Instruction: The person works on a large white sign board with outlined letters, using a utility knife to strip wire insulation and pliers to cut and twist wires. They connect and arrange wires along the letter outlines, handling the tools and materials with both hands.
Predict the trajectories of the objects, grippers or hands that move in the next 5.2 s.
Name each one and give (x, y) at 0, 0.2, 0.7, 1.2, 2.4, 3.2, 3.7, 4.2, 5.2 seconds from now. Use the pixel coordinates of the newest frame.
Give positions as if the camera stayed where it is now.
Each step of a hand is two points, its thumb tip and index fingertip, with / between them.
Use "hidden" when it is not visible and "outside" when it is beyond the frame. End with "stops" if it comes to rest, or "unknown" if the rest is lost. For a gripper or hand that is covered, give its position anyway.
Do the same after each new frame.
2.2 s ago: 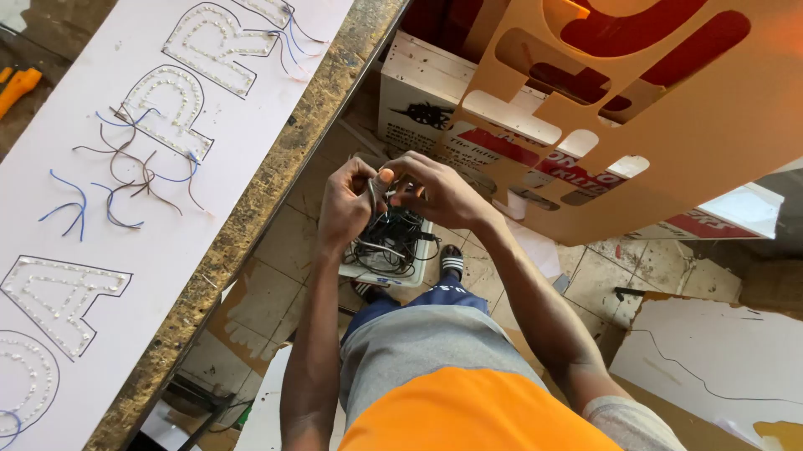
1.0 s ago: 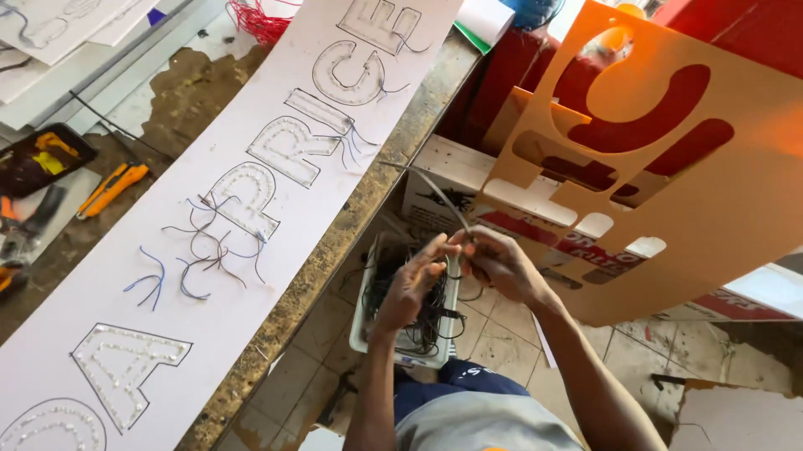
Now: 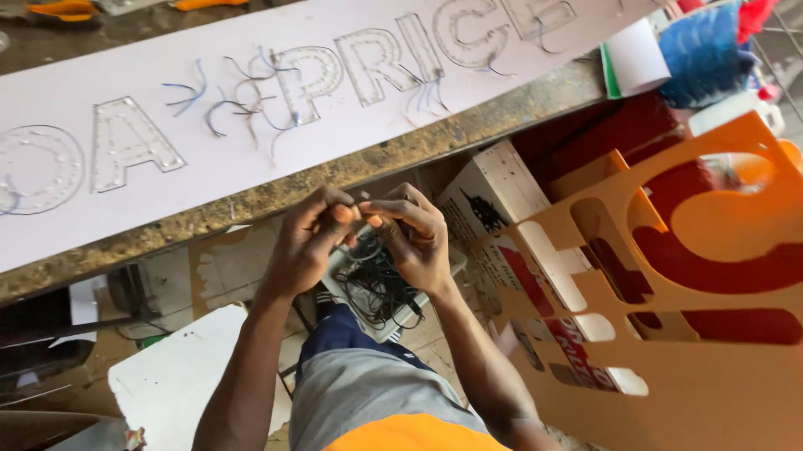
black electrical cable: (355, 210) (263, 177) (241, 117) (226, 67) (364, 170) (304, 124) (344, 125) (377, 125) (330, 125)
orange utility knife: (207, 4) (207, 4) (207, 4) outside (398, 192) (338, 153) (370, 155) (398, 151) (356, 142)
left hand: (350, 209)/(358, 210) (211, 128)/(231, 127) (190, 44)/(202, 48) (213, 11)/(233, 28) (356, 156)/(367, 151) (300, 125)/(318, 117) (335, 134)/(347, 123) (371, 132)/(377, 119) (321, 128)/(330, 129)
right hand: (370, 214)/(358, 205) (308, 203)/(296, 198) (205, 41)/(200, 36) (230, 6)/outside (404, 189)/(391, 182) (323, 166)/(328, 160) (356, 168)/(360, 165) (394, 160)/(389, 156) (348, 162)/(346, 157)

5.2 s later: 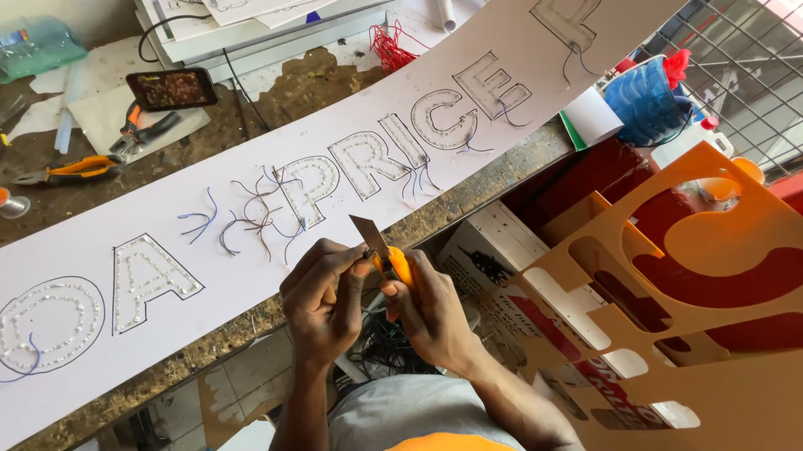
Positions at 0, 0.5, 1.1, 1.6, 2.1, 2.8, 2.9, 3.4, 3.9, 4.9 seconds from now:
black electrical cable: (368, 254) (370, 248) (355, 248) (352, 239) (356, 245) (359, 235) (361, 235) (385, 256) (394, 244) (382, 249)
orange utility knife: (391, 263) (395, 258) (378, 260) (378, 259) (380, 258) (386, 255) (389, 254) (415, 252) (414, 250) (401, 264)
left hand: (361, 260)/(368, 258) (364, 252)/(373, 249) (352, 249)/(359, 246) (352, 241)/(361, 242) (352, 247)/(360, 248) (357, 236)/(365, 242) (365, 237)/(368, 244) (377, 238)/(374, 231) (393, 241)/(387, 234) (385, 253)/(375, 249)
right hand: (390, 284)/(383, 276) (393, 283)/(386, 278) (377, 285)/(371, 278) (377, 287)/(371, 278) (375, 286)/(372, 270) (384, 280)/(384, 269) (384, 278)/(384, 268) (403, 276)/(400, 265) (402, 271)/(395, 263) (390, 286)/(389, 275)

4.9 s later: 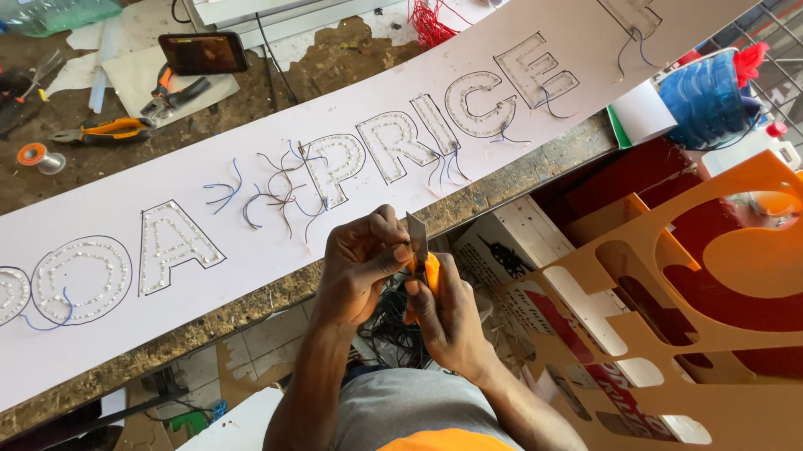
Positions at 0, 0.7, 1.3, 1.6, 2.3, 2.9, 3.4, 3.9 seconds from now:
black electrical cable: (408, 248) (415, 225) (417, 220) (422, 223) (393, 215) (308, 231) (266, 239) (310, 268)
orange utility knife: (427, 267) (432, 257) (434, 257) (437, 255) (414, 247) (378, 271) (347, 223) (366, 183)
left hand: (411, 252)/(400, 247) (415, 231)/(420, 211) (416, 226)/(419, 208) (419, 230)/(422, 211) (393, 219)/(395, 207) (308, 241)/(303, 223) (271, 243)/(263, 234) (315, 274)/(304, 272)
right hand: (413, 286)/(412, 272) (421, 272)/(415, 259) (420, 276)/(422, 244) (419, 272)/(419, 242) (399, 271)/(399, 244) (365, 262)/(359, 282) (331, 238)/(326, 210) (317, 270)/(295, 258)

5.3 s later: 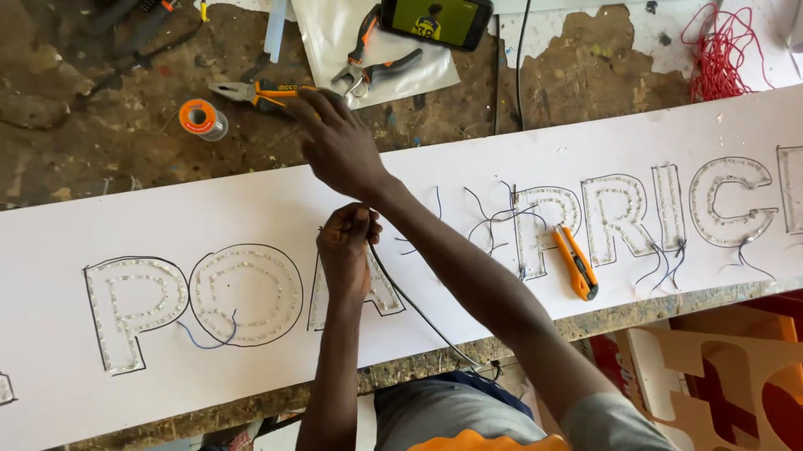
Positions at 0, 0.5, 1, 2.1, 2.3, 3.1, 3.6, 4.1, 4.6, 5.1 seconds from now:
black electrical cable: (399, 288) (419, 312) (545, 363) outside outside (672, 394) (652, 395) (680, 361) (727, 423) (727, 432)
orange and black combination pliers: (266, 94) (394, 166) (683, 416) outside outside outside outside (719, 432) outside outside
left hand: (367, 213)/(366, 208) (411, 245)/(415, 238) (542, 335)/(558, 324) outside outside (699, 394)/(712, 397) (733, 420)/(719, 391) (699, 350)/(711, 353) (764, 448)/(770, 437) outside/(757, 425)
right hand: (303, 140)/(287, 106) (392, 180)/(378, 153) (613, 398)/(600, 387) outside outside (643, 448)/(652, 412) outside/(660, 422) (652, 415)/(651, 380) outside/(689, 448) outside/(695, 445)

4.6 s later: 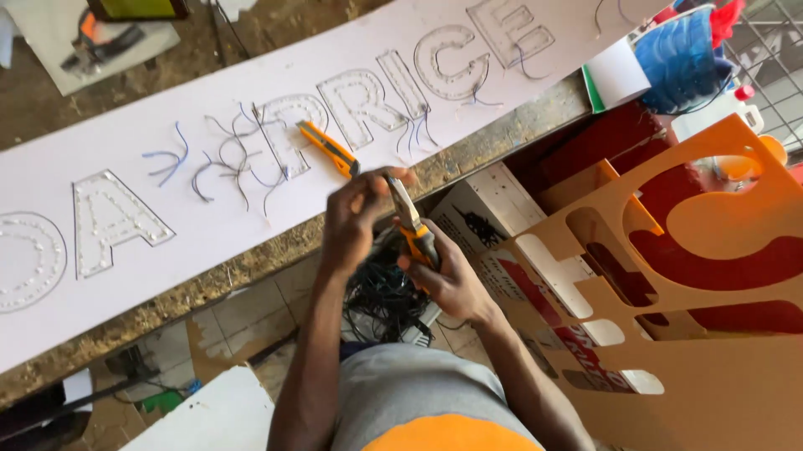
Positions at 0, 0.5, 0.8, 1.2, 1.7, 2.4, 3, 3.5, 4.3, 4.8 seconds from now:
black electrical cable: (383, 182) (399, 194) (379, 179) (366, 170) (382, 177) (299, 212) (265, 188) (217, 181) (201, 226) (274, 233)
orange and black combination pliers: (413, 225) (418, 239) (400, 216) (385, 205) (388, 203) (464, 321) (365, 232) (262, 209) (253, 236) (365, 165)
left hand: (395, 179)/(408, 173) (391, 190)/(415, 177) (374, 166)/(387, 170) (354, 160)/(367, 158) (364, 153)/(364, 140) (155, 121)/(147, 105) (190, 97)/(208, 99) (108, 115)/(135, 101) (229, 249)/(234, 248) (280, 236)/(287, 233)
right hand: (406, 266)/(394, 231) (404, 267)/(401, 228) (387, 250)/(393, 213) (383, 242)/(382, 205) (392, 242)/(386, 202) (470, 352)/(452, 308) (353, 260)/(358, 222) (238, 233)/(252, 196) (258, 270)/(249, 228) (370, 189)/(360, 150)

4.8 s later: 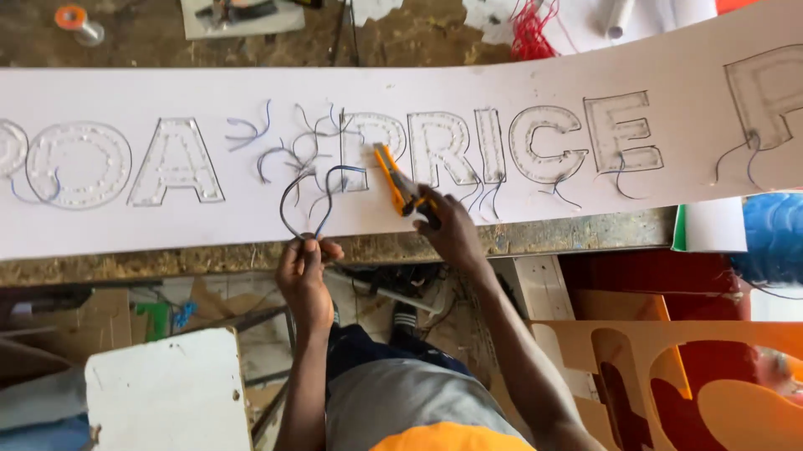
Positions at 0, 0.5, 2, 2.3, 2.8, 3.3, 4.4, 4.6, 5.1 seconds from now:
black electrical cable: (309, 236) (296, 242) (327, 175) (349, 197) (400, 251) (422, 232) (446, 211) (425, 216) (410, 222)
orange and black combination pliers: (420, 203) (422, 153) (434, 162) stops
left hand: (313, 241)/(321, 240) (285, 261)/(297, 248) (281, 160)/(292, 165) (306, 161)/(316, 166) (372, 209)/(376, 222) (256, 135)/(270, 141) (432, 107)/(453, 113) (368, 84)/(388, 89) (383, 258)/(391, 271)
right hand: (415, 226)/(421, 186) (412, 175)/(425, 141) (389, 166)/(378, 154) (411, 142)/(401, 131) (481, 142)/(478, 134) (616, 214)/(615, 213) (433, 260)/(421, 237) (441, 262)/(429, 256) (382, 249)/(386, 226)

